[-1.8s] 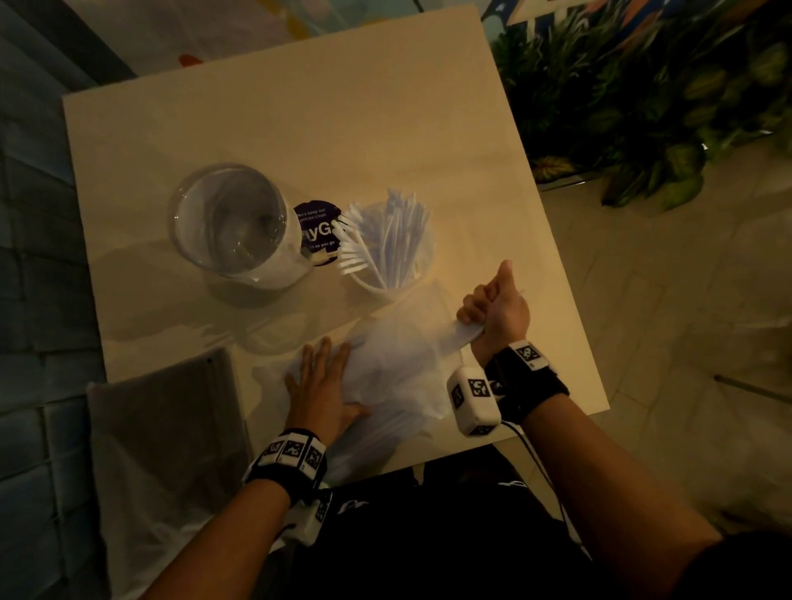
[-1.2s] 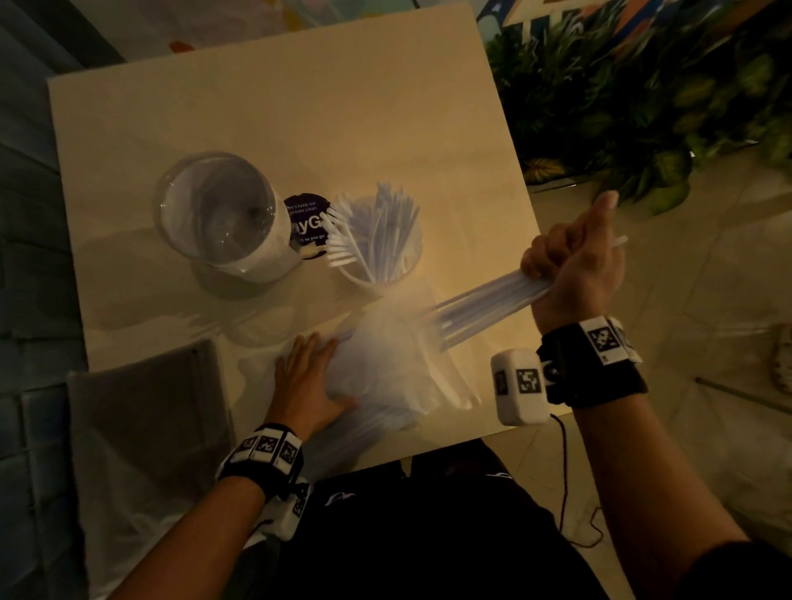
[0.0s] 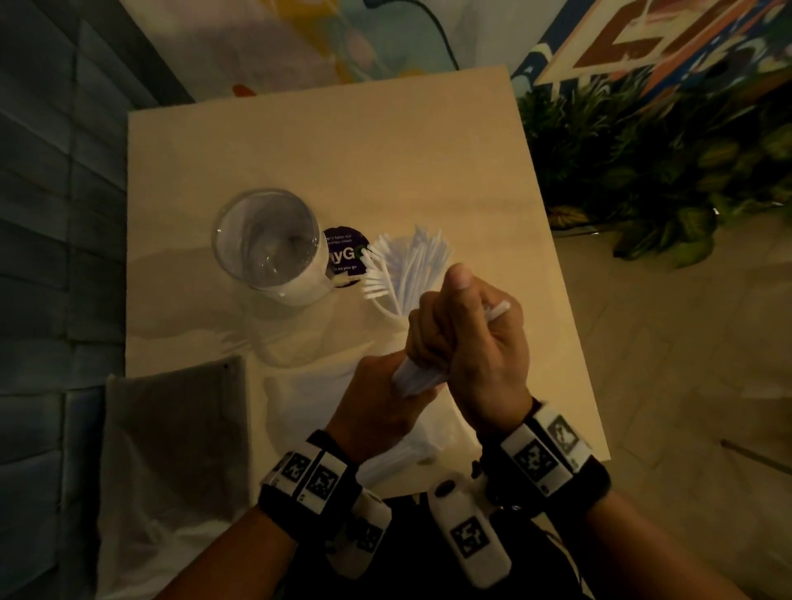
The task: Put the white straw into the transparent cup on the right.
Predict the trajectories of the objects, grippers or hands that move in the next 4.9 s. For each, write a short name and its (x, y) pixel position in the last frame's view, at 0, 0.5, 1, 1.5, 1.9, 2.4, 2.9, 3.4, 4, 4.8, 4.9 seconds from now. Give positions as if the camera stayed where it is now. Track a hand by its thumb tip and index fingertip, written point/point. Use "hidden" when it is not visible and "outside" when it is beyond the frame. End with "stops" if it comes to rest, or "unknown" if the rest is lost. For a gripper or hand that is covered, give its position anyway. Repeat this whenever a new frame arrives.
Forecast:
bunch of white straws: (423, 370) (384, 324) (248, 277) (425, 320) (450, 335) (442, 324) (427, 249) hidden hidden hidden hidden
left hand: (429, 365)/(422, 384) (406, 339)/(389, 367) (347, 260)/(342, 319) (423, 375)/(427, 352) (446, 385)/(420, 401) (364, 316)/(433, 325) (392, 321)/(359, 299) (420, 307)/(382, 255) (424, 266)/(422, 224) (348, 304)/(338, 290) (350, 353)/(344, 343)
right hand: (452, 267)/(447, 327) (415, 287)/(383, 258) (409, 290)/(347, 322) (379, 328)/(372, 323) (420, 287)/(450, 335) (398, 294)/(412, 340) (408, 212)/(412, 234) (426, 302)/(446, 238) (395, 285)/(397, 243) (492, 329)/(486, 334) (479, 362)/(470, 367)

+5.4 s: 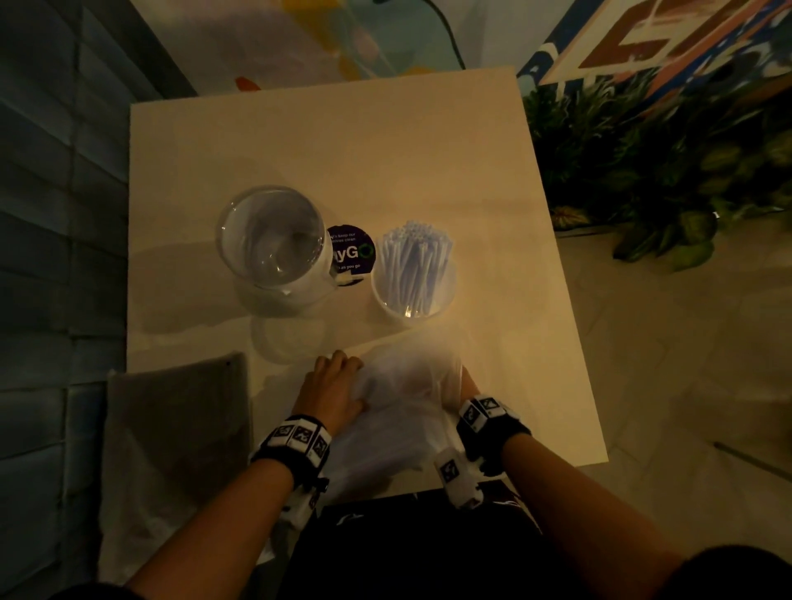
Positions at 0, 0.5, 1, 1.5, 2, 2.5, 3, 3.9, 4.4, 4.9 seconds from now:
bunch of white straws: hidden hidden (474, 349) (480, 357) (503, 335) (424, 272) (364, 258) (389, 278) stops
clear plastic bag of straws: (391, 408) (391, 416) (415, 425) (428, 421) (439, 400) (439, 400) (439, 400) (402, 408) (394, 413) (401, 413)
left hand: (369, 401)/(360, 366) (369, 404)/(359, 370) (447, 401)/(427, 333) (497, 391)/(476, 322) (496, 345)/(496, 355) (460, 232)/(450, 288) (444, 242)/(419, 297) (365, 247)/(357, 273) (371, 424)/(361, 372) (375, 400)/(371, 371)

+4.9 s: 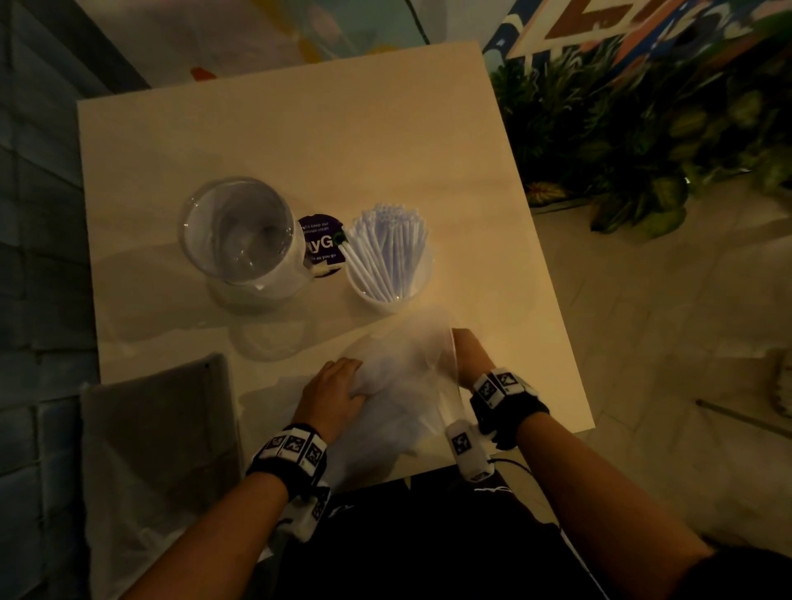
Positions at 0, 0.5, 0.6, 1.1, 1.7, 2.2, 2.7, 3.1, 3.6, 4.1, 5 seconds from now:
bunch of white straws: hidden hidden (472, 332) (460, 334) (480, 315) (386, 219) (366, 276) (335, 273) (320, 270) (389, 251) hidden
left hand: (362, 389)/(356, 360) (369, 387)/(361, 369) (363, 387)/(355, 366) (464, 376)/(435, 315) (485, 313)/(483, 325) (433, 186)/(436, 248) (443, 270)/(411, 302) (378, 236)/(375, 304) (386, 246)/(379, 301) (401, 208)/(396, 236) (357, 375)/(344, 359)

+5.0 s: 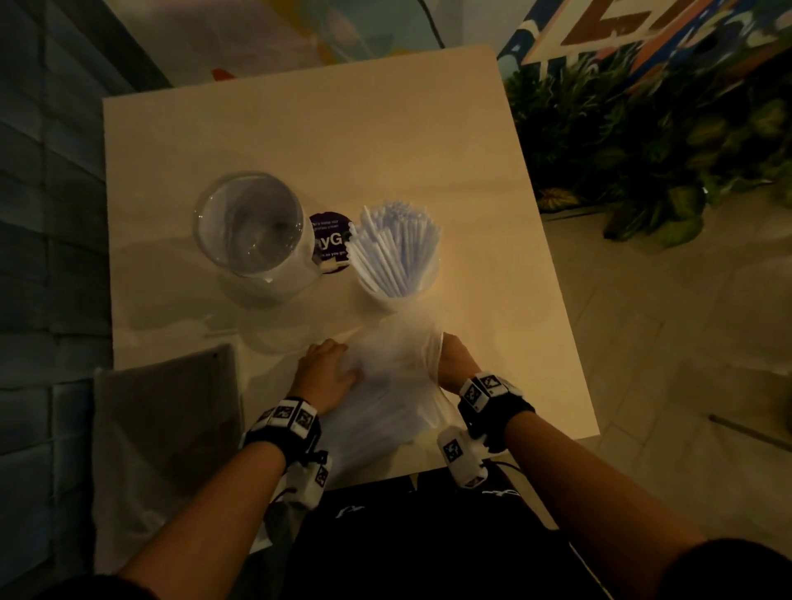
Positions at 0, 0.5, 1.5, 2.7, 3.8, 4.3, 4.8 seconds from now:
small bunch of white straws: hidden hidden (476, 329) (340, 248) (323, 343) (347, 335) (359, 337)
small bunch of white straws: hidden hidden hidden hidden (477, 364) (491, 391) (507, 393)
clear plastic bag of straws: (381, 390) (386, 384) (400, 375) (406, 366) (387, 384) (389, 387) (391, 394)
left hand: (360, 371)/(349, 356) (366, 365)/(363, 358) (430, 345)/(415, 309) (386, 257)/(382, 303) (339, 343)/(330, 375) (364, 337)/(353, 370) (376, 344)/(364, 376)
right hand: (416, 355)/(417, 346) (426, 347)/(425, 344) (474, 315)/(476, 316) (455, 334)/(450, 332) (489, 380)/(487, 368) (521, 415)/(522, 409) (542, 415)/(545, 416)

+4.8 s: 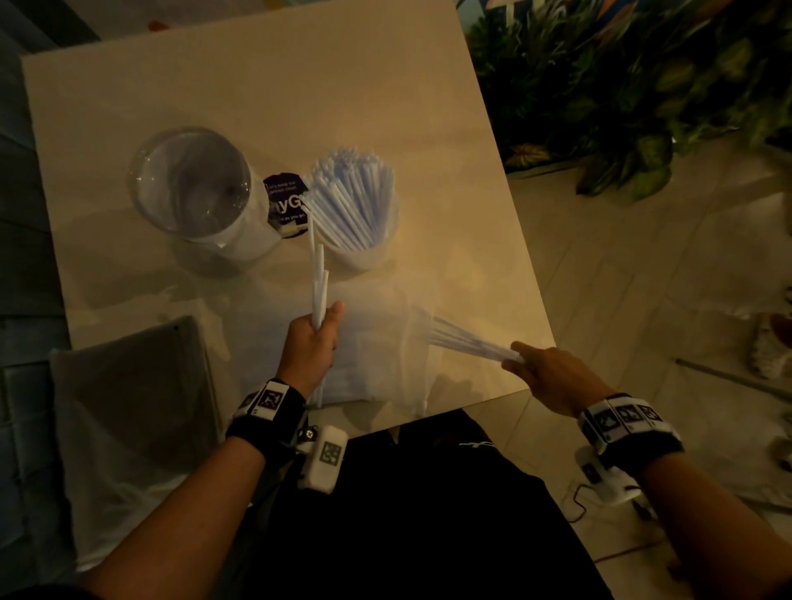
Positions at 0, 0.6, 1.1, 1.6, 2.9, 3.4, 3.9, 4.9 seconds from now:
small bunch of white straws: (319, 297) (439, 328) (466, 290) (273, 280) (237, 213) (245, 176) (396, 221) (386, 225)
small bunch of white straws: (473, 344) (479, 356) (474, 356) (501, 344) (237, 221) (245, 183) (396, 221) (386, 225)
clear plastic bag of straws: (353, 350) (333, 342) stops
left hand: (338, 303)/(327, 336) (457, 356)/(434, 339) (472, 304)/(463, 309) (298, 262)/(312, 293) (289, 189)/(301, 238) (324, 192)/(317, 242) (390, 283)/(385, 292) (364, 290)/(373, 299)
right hand: (506, 362)/(510, 363) (506, 373)/(509, 371) (499, 372)/(505, 376) (547, 379)/(544, 385) (384, 246)/(355, 275) (370, 221)/(341, 252) (337, 201)/(357, 252) (334, 199)/(356, 251)

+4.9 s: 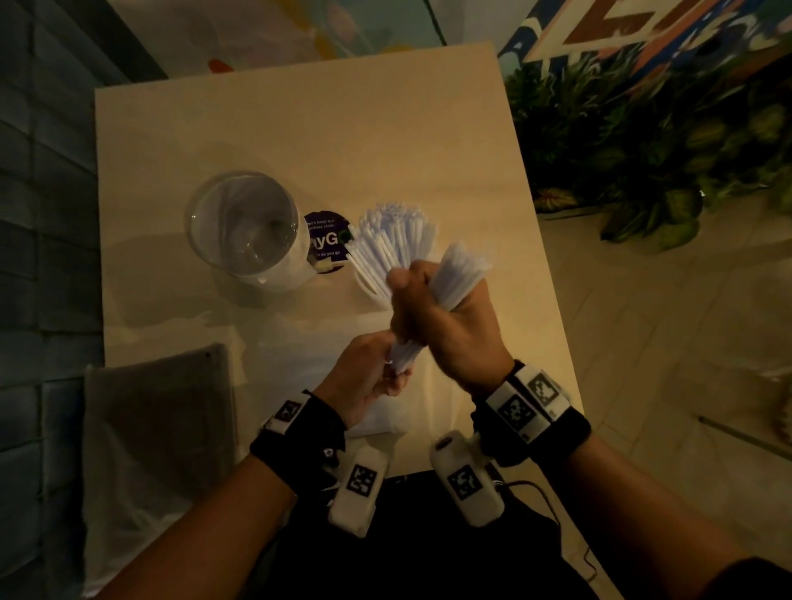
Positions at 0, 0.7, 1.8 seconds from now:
small bunch of white straws: (441, 297) (388, 242) hidden
small bunch of white straws: (441, 297) (388, 242) hidden
left hand: (399, 340)/(409, 351) (405, 291)/(367, 257) (399, 245)/(379, 202)
right hand: (393, 268)/(408, 317) (373, 195)/(387, 213) (385, 256)/(407, 211)

